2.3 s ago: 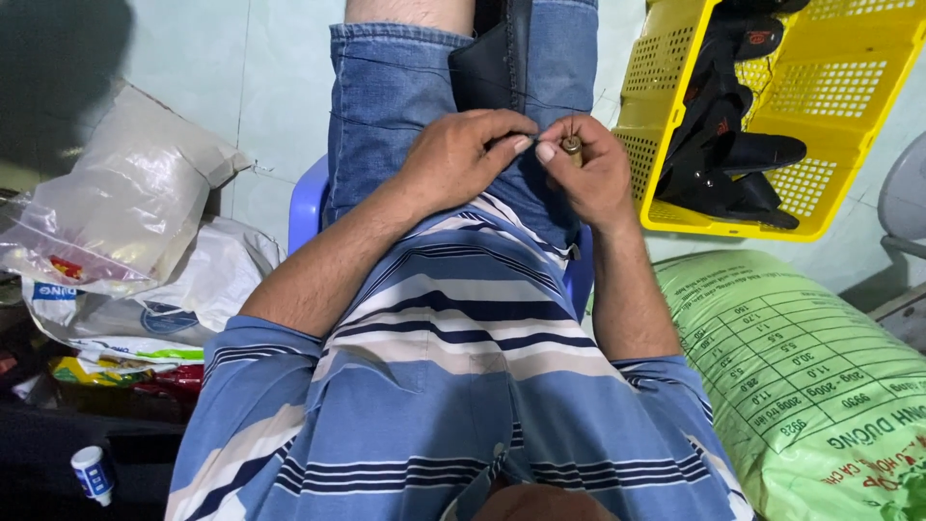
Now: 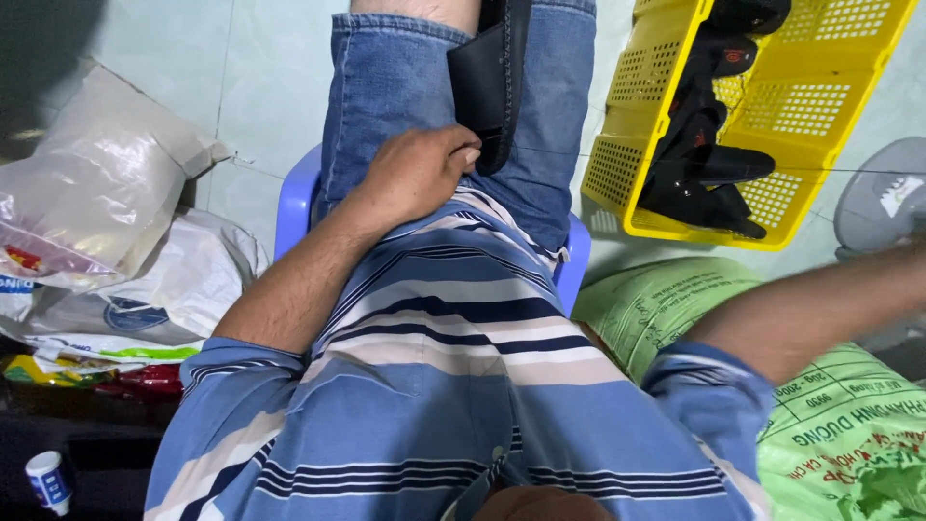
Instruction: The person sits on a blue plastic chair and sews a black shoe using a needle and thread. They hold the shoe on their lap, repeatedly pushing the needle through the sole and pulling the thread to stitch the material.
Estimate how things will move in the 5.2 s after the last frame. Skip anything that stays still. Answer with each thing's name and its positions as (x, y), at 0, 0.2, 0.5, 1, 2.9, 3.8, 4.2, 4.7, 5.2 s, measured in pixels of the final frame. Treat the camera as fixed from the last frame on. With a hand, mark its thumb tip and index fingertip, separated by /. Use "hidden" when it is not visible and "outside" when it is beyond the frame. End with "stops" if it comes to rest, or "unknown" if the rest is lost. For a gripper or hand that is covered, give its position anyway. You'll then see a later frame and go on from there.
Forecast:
brass-capped stitching awl: hidden hidden (542, 145) (556, 136) (522, 128) stops
black sewing thread: hidden (542, 150) hidden hidden (287, 67) (331, 102) (332, 106) (333, 106) (328, 96)
left hand: (472, 149)/(481, 143) (475, 151)/(480, 145) (472, 151)/(482, 147) (475, 163)/(481, 164) (439, 129)/(446, 106) (503, 147)/(511, 137) (504, 148)/(512, 138) (506, 150)/(508, 135) (496, 150)/(500, 142)

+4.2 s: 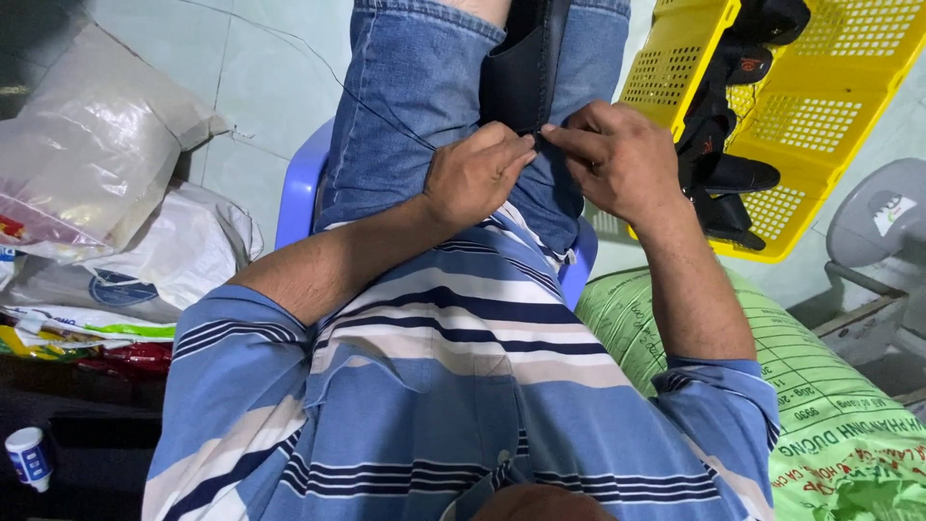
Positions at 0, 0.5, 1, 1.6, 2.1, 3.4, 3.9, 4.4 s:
brass-capped stitching awl: (544, 135) (544, 133) (545, 131) (552, 129) (546, 126) hidden hidden (610, 160)
black sewing thread: (354, 95) (353, 96) (346, 84) (323, 58) (314, 59) hidden hidden hidden
left hand: (529, 151)/(538, 141) (531, 153)/(534, 138) (521, 153)/(524, 144) (514, 143)/(517, 126) (520, 147)/(538, 123) (544, 149)/(563, 112) (370, 74)/(386, 58) (275, 134)/(259, 93)

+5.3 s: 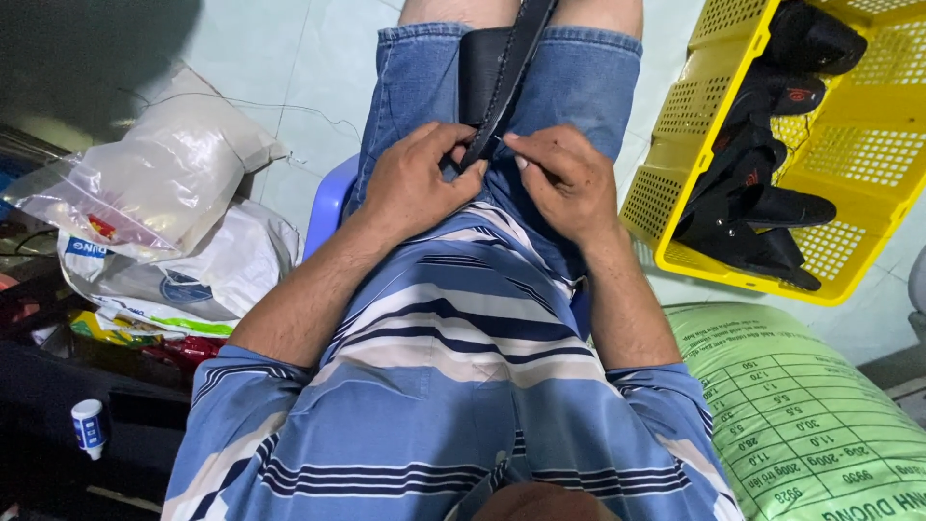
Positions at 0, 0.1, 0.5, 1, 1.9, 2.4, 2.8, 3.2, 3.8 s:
black slide sandal with red logo: (501, 72) (501, 72) (505, 65) (494, 55) (508, 66) (494, 72) (494, 72) (494, 72) (491, 79)
brass-capped stitching awl: (509, 145) (508, 145) (517, 144) (499, 129) (489, 150) (484, 162) (475, 151) (477, 147) (487, 162)
black sewing thread: (311, 111) (311, 111) (311, 111) (311, 111) (315, 118) (318, 122) (312, 131) (308, 139) (301, 134)
left hand: (488, 165)/(475, 137) (488, 166)/(477, 137) (504, 173)/(497, 131) (491, 156)/(481, 114) (495, 195)/(488, 153) (442, 184)/(437, 160) (417, 201)/(422, 189) (442, 140)/(449, 123) (439, 167)/(488, 132)
right hand: (520, 157)/(508, 141) (520, 156)/(507, 140) (526, 157)/(513, 137) (505, 136)/(497, 117) (507, 158)/(506, 144) (491, 175)/(488, 164) (487, 170)/(476, 153) (484, 166)/(478, 152) (491, 175)/(481, 155)

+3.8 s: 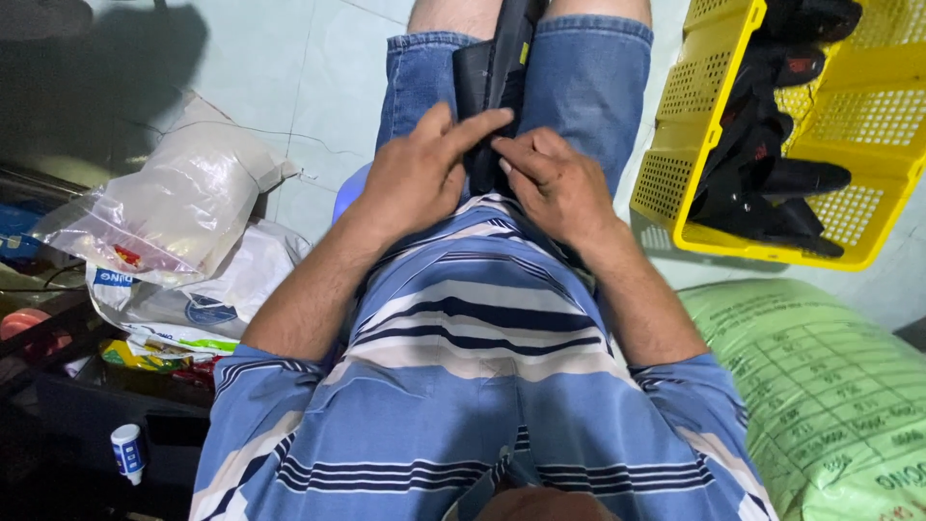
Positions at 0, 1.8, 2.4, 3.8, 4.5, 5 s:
brass-capped stitching awl: (499, 152) (640, 138) (569, 163) (562, 171) (565, 173) (562, 184)
left hand: (454, 160)/(499, 121) (499, 175)/(493, 97) stops
right hand: (504, 165)/(492, 146) (616, 128)/(617, 107) (550, 180)/(559, 129) (559, 179)/(566, 130) (559, 181)/(569, 126) (546, 188)/(553, 127)

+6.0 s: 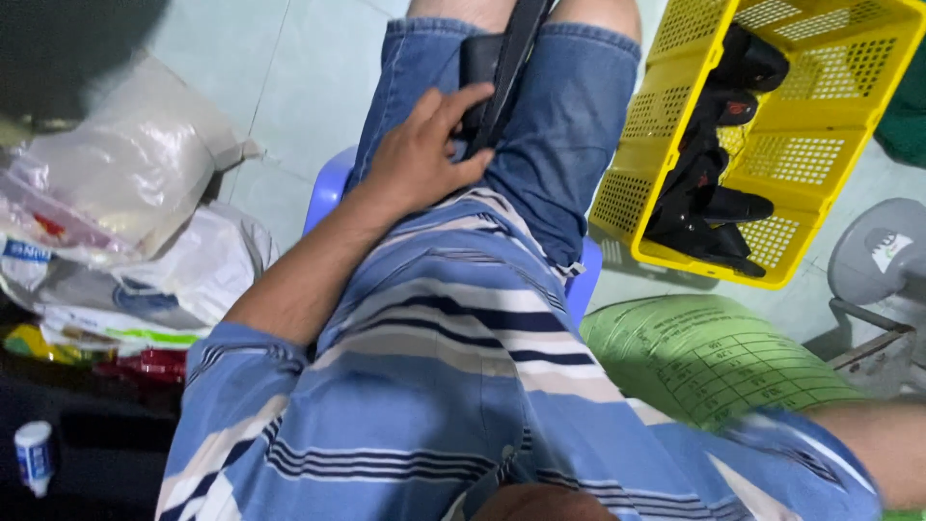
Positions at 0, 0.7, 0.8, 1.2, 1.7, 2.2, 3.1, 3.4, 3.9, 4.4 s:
black slide sandal with red logo: (496, 69) outside outside (505, 87) (490, 92) (437, 33) (647, 138) (715, 172) stops
brass-capped stitching awl: hidden hidden (661, 177) (534, 200) (526, 180) (557, 134) (711, 115) (773, 108) hidden hidden
left hand: (488, 158)/(492, 90) outside outside (494, 4)/outside outside outside outside (872, 41)/(861, 48) (648, 10)/outside (493, 121)/(482, 111)

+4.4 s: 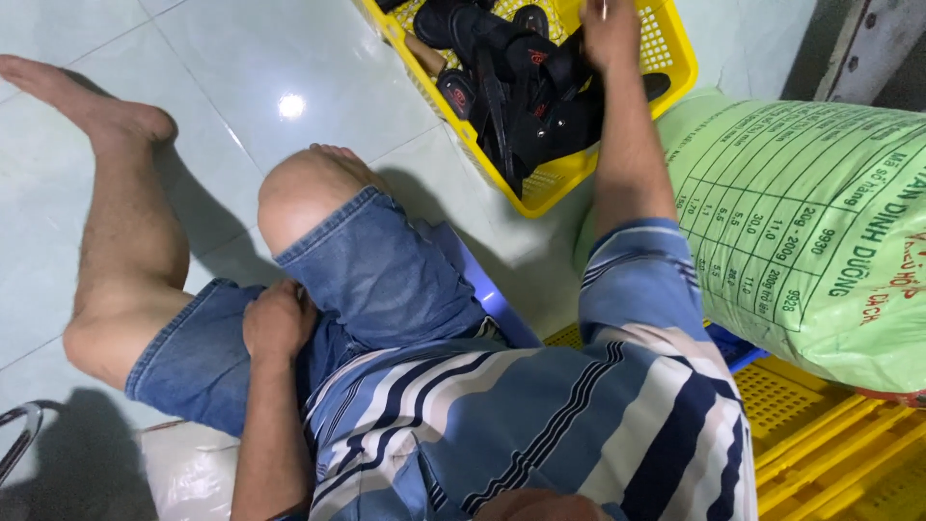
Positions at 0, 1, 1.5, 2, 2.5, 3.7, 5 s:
black slide sandal with red logo: hidden (892, 135) (96, 403) outside (77, 401) (310, 298) (265, 330)
brass-capped stitching awl: hidden outside (289, 382) (298, 383) (281, 372) (371, 253) (292, 313)
black sewing thread: hidden hidden hidden hidden hidden outside (120, 360)
left hand: (309, 294)/(298, 291) (222, 316)/(231, 285) (81, 448)/(134, 426) outside (39, 446)/(59, 386) outside (287, 330)/(273, 318)

